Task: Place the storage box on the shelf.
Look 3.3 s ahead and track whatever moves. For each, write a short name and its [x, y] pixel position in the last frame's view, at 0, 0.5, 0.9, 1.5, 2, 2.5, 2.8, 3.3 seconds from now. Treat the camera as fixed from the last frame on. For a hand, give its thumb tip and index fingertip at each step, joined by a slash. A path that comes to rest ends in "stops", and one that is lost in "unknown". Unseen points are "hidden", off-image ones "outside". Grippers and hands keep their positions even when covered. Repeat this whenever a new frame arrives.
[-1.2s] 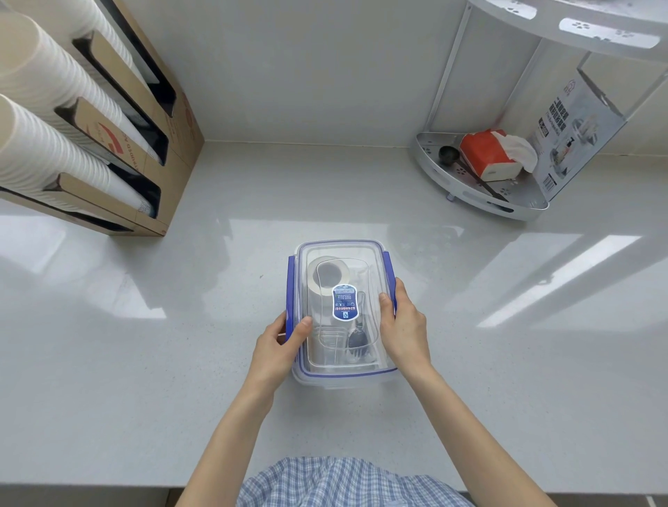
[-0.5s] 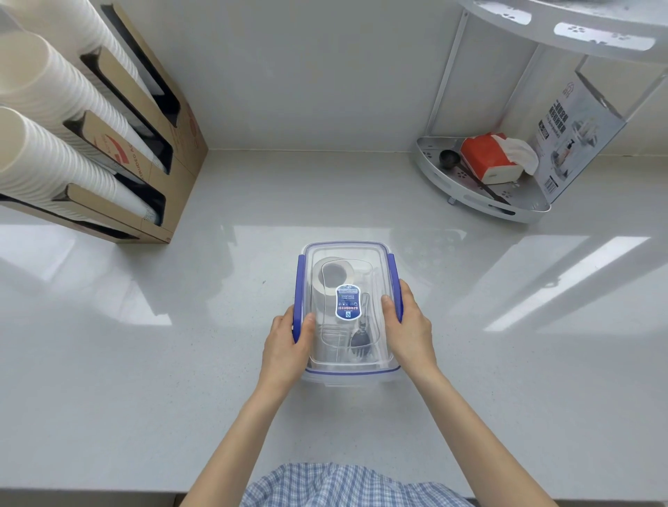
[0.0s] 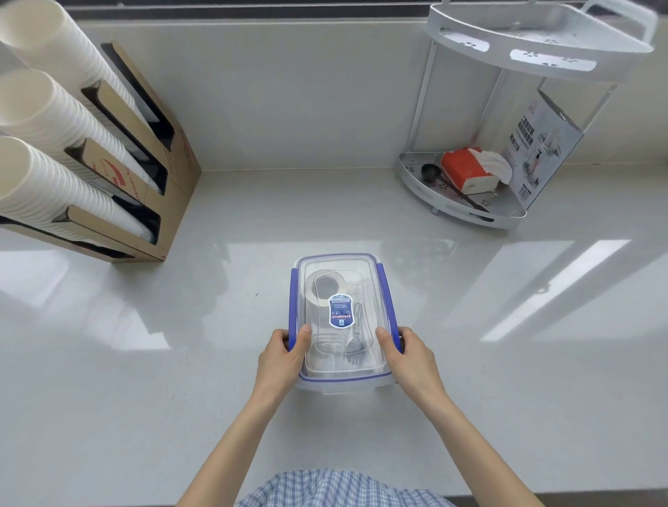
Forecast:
clear storage box with blue-latched lid: [341, 321] [374, 290] [430, 228] [534, 80] outside outside outside outside
left hand: [307, 321]/[303, 341] [337, 290]/[329, 311] [387, 231]/[380, 244] [492, 68]/[476, 100] outside outside outside [555, 1]/[540, 23]
right hand: [379, 325]/[380, 333] [419, 290]/[419, 316] [486, 223]/[515, 259] [625, 46]/[588, 110] outside outside outside outside

